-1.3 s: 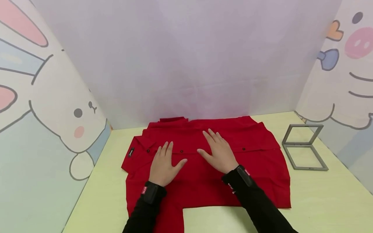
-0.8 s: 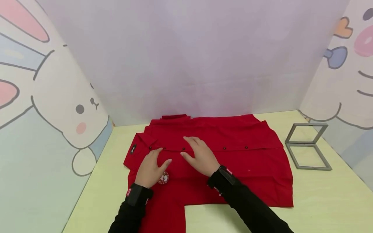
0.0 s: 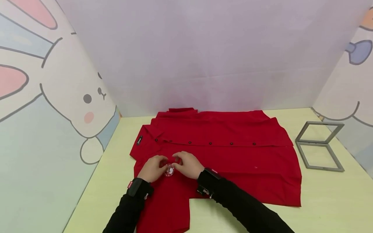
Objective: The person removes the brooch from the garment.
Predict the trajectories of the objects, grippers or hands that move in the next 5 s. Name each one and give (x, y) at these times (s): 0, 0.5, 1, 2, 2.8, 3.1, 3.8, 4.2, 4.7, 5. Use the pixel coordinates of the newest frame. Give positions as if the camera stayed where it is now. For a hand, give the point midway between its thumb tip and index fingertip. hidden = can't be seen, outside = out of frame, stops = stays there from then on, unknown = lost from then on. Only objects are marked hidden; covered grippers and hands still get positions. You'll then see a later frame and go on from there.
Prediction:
round red brooch: (170, 170) (169, 170) (169, 171) (167, 170) (167, 169) (167, 170) (167, 175) (168, 177) stops
left hand: (171, 163) (171, 165) (170, 167) (167, 167) (167, 169) (167, 171) (169, 177) stops
right hand: (175, 160) (175, 165) (175, 167) (172, 165) (172, 168) (172, 170) (173, 175) stops

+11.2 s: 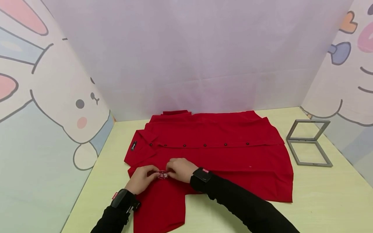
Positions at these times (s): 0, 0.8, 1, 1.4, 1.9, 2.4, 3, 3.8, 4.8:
round red brooch: (163, 174) (163, 175) (163, 176) (163, 178) (162, 180) (166, 177) (171, 169) (177, 162) (194, 156)
left hand: (163, 174) (163, 174) (162, 174) (162, 176) (162, 178) (166, 175) (171, 170) (176, 165) (193, 161)
right hand: (170, 173) (174, 174) (174, 174) (174, 174) (175, 174) (178, 172) (181, 164) (195, 150) (202, 148)

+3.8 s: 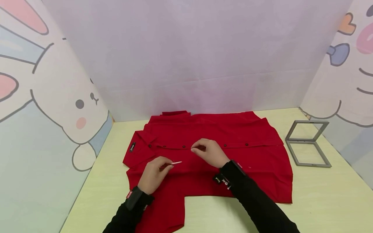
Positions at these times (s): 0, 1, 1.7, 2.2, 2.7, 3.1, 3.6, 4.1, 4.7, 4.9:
round red brooch: (176, 163) (193, 157) stops
left hand: (176, 165) (192, 162) stops
right hand: (194, 150) (201, 149) (202, 149) (202, 151) (199, 154) (198, 156) (197, 157) (196, 160) stops

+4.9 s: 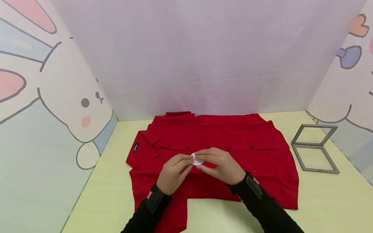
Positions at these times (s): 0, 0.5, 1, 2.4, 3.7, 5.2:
round red brooch: (197, 159) (197, 159) (196, 159) (197, 160) (202, 164) (266, 138)
left hand: (197, 164) (197, 163) (197, 162) (197, 163) (202, 166) (176, 165)
right hand: (198, 164) (197, 163) (197, 162) (197, 164) (206, 165) (273, 137)

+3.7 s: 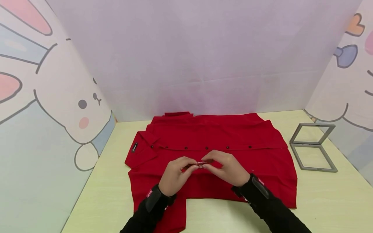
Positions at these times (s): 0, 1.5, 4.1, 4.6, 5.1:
round red brooch: (201, 164) (265, 137) hidden hidden (312, 156)
left hand: (200, 166) (175, 166) (175, 176) unknown
right hand: (205, 166) (272, 136) unknown

